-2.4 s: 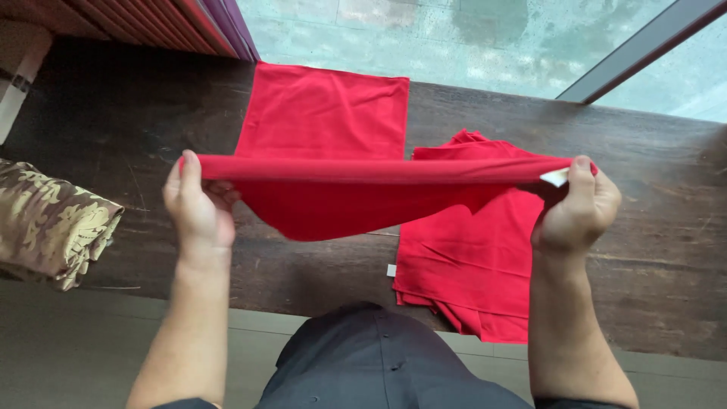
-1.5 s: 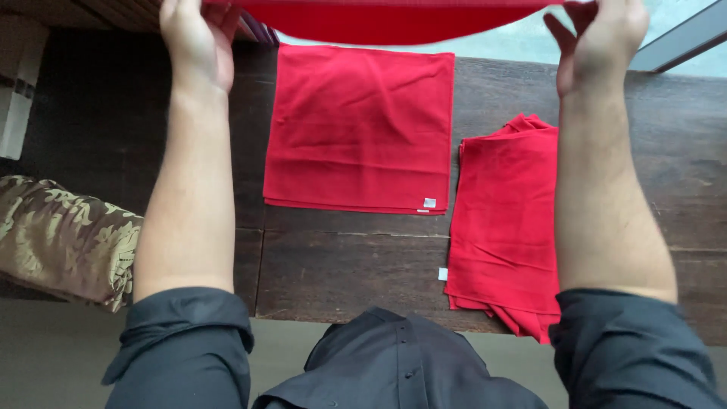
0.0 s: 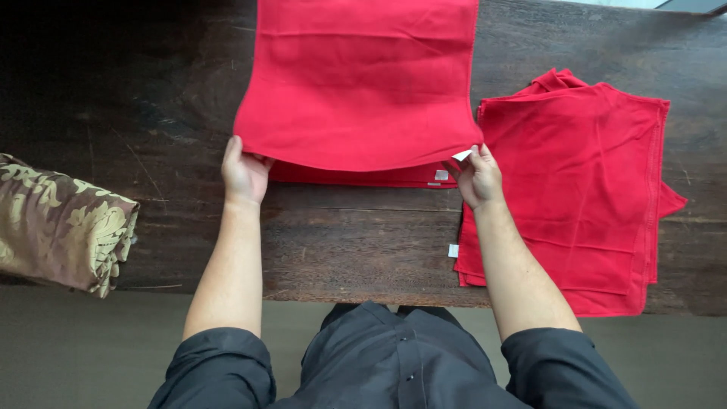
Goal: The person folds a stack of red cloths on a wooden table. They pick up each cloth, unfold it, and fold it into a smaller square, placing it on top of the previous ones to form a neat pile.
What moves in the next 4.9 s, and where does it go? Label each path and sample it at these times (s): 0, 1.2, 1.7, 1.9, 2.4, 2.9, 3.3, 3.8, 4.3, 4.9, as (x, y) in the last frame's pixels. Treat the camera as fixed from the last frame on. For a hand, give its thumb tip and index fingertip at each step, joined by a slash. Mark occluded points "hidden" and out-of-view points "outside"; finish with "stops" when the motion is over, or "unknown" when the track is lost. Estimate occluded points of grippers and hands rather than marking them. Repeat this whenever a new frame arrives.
red cloth napkin: (361, 77) (376, 88) stops
red cloth napkin: (566, 191) (566, 191) (566, 191) (566, 191) (560, 193) (602, 204) (630, 208) (610, 201) (613, 189) (610, 200)
left hand: (239, 132)/(246, 131) (272, 187)/(255, 170) (394, 243)/(395, 237) (437, 249)/(433, 242) (458, 250)/(440, 239) (542, 260)/(546, 252) (542, 232)/(534, 225) (548, 261)/(558, 253) (599, 292)/(603, 279) (579, 288)/(578, 279)
right hand: (470, 148)/(466, 139) (472, 206)/(478, 198) (543, 270)/(562, 257) (537, 280)/(560, 257) (530, 276)/(534, 258) (517, 272)/(522, 254) (577, 249)/(573, 253) (553, 233)/(541, 230) (565, 198)/(563, 186) (575, 305)/(553, 306)

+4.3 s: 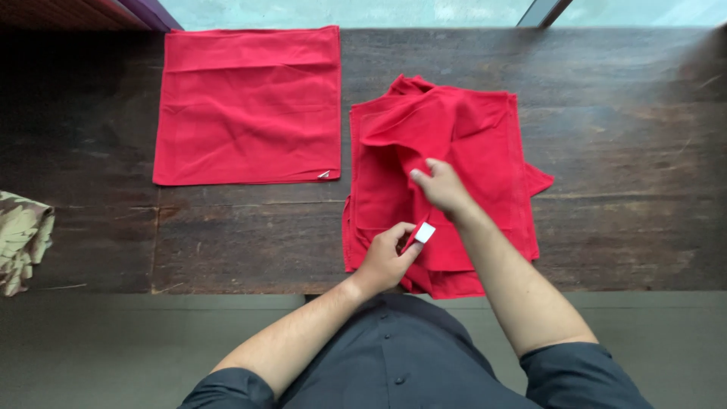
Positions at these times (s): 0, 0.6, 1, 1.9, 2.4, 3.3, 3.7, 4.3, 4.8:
red cloth napkin: (429, 159) (426, 167) (428, 168) (447, 181) (424, 167) (253, 124) outside (222, 66) (241, 88)
left hand: (419, 248)/(422, 236) (425, 255)/(426, 248) (433, 259)/(428, 249) (361, 119)/(365, 127) (211, 77)/(214, 95) (55, 28)/(67, 42) outside (138, 130)/(140, 132) (161, 160)/(163, 166)
right hand: (407, 177)/(413, 169) (428, 275)/(415, 281) (449, 252)/(436, 245) (509, 292)/(492, 298) (708, 251)/(653, 244) (385, 14)/(377, 33) outside (347, 121)/(339, 123) (350, 147)/(348, 154)

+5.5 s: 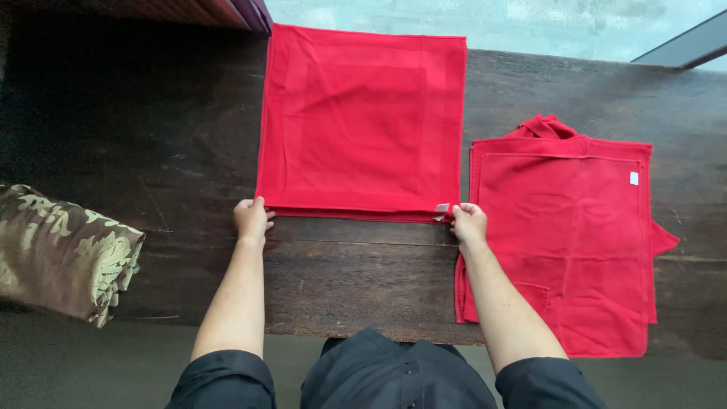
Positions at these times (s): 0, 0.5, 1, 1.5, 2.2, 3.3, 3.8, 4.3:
red cloth napkin: (561, 241) (561, 241) (561, 241) (550, 235) (579, 244) (580, 366) (581, 402) (535, 341)
left hand: (262, 196)/(262, 200) (259, 204)/(244, 203) (413, 277)/(410, 273) (470, 292)/(455, 280) (588, 325)/(573, 306) outside outside (441, 368)/(461, 355)
right hand: (455, 206)/(457, 206) (457, 219)/(463, 215) (591, 316)/(602, 315) (612, 322)/(630, 321) (589, 328)/(593, 330) (577, 358)/(578, 357) (652, 376)/(648, 365) (717, 312)/(721, 316)

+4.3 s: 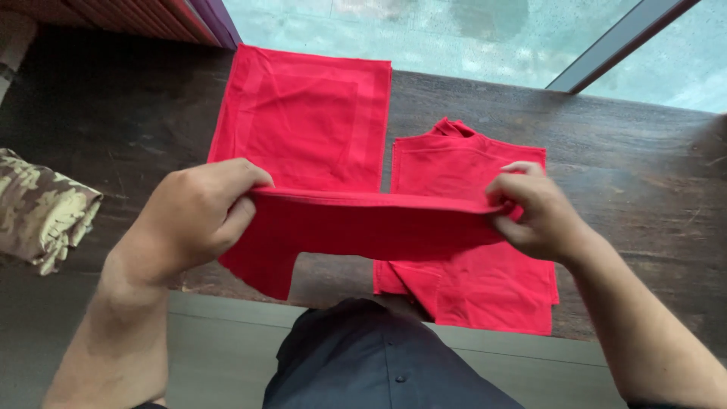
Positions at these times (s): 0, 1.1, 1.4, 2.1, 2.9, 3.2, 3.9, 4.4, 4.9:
red cloth napkin: (358, 225) (299, 126) (297, 63) (299, 65) (308, 120) stops
red cloth napkin: (460, 182) (460, 182) (460, 182) (460, 182) (460, 182) (460, 182) (460, 182) (460, 182) (508, 239)
left hand: (243, 195)/(264, 193) (146, 37)/(149, 40) outside (190, 104)/(186, 96) (214, 174)/(214, 176) (215, 178)/(216, 179) (216, 181)/(201, 175) (380, 264)/(377, 257) (406, 284)/(403, 272)
right hand: (503, 209)/(498, 207) (451, 54)/(444, 63) outside (411, 135)/(414, 130) (395, 196)/(397, 196) (396, 201)/(396, 201) (403, 219)/(407, 217) (538, 309)/(550, 311) (537, 318)/(538, 324)

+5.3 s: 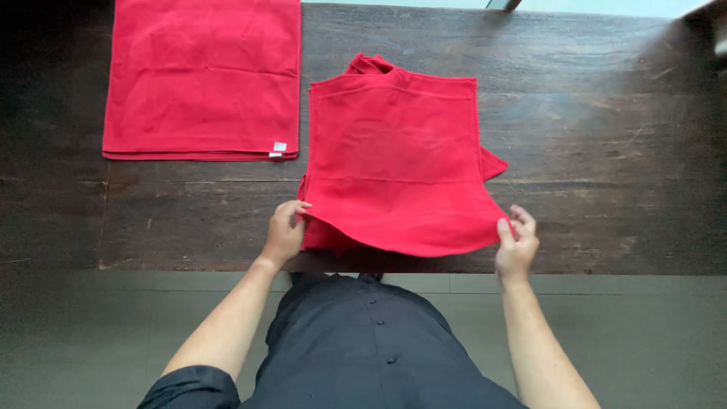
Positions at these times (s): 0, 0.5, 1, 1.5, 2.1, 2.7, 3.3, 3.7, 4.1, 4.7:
red cloth napkin: (398, 176) (391, 137) (377, 114) (404, 181) (403, 177) (268, 98) outside outside (213, 63) (206, 64)
left hand: (303, 219)/(306, 217) (227, 107)/(224, 121) outside (313, 208)/(304, 206) (318, 224)/(320, 228) (65, 60)/(83, 52) outside outside (143, 128)/(147, 130) (131, 133)/(133, 132)
right hand: (501, 223)/(499, 227) (564, 136)/(560, 113) (550, 41)/(546, 21) (469, 205)/(491, 191) (480, 242)/(481, 229) (440, 23)/(436, 27) outside outside (314, 125)/(314, 129) (313, 150)/(315, 152)

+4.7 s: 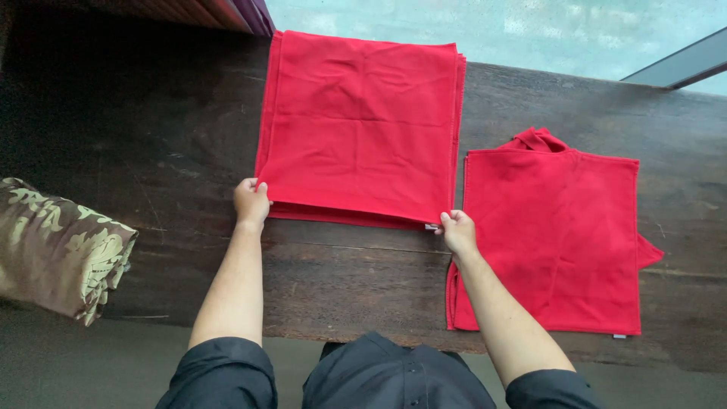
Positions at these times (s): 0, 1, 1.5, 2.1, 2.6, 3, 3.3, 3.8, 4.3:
red cloth napkin: (361, 125) (382, 142) stops
red cloth napkin: (551, 239) (551, 239) (545, 230) (556, 238) (571, 254) (557, 250) (552, 248) (572, 251) (667, 335)
red cloth napkin: hidden hidden hidden hidden (633, 253) (634, 255) (625, 250) (585, 252) (702, 311)
left hand: (264, 183)/(262, 181) (351, 253)/(349, 250) (454, 299)/(445, 286) (518, 301)/(513, 293) (579, 299)/(557, 291) (552, 295)/(543, 290) (556, 290)/(552, 294) (541, 272)/(524, 260) outside
right hand: (443, 212)/(442, 213) (543, 272)/(543, 269) (603, 307)/(620, 310) (607, 304)/(614, 304) (579, 324)/(584, 307) (572, 327)/(578, 316) (577, 315)/(580, 315) (613, 319)/(614, 316) (612, 387)/(607, 371)

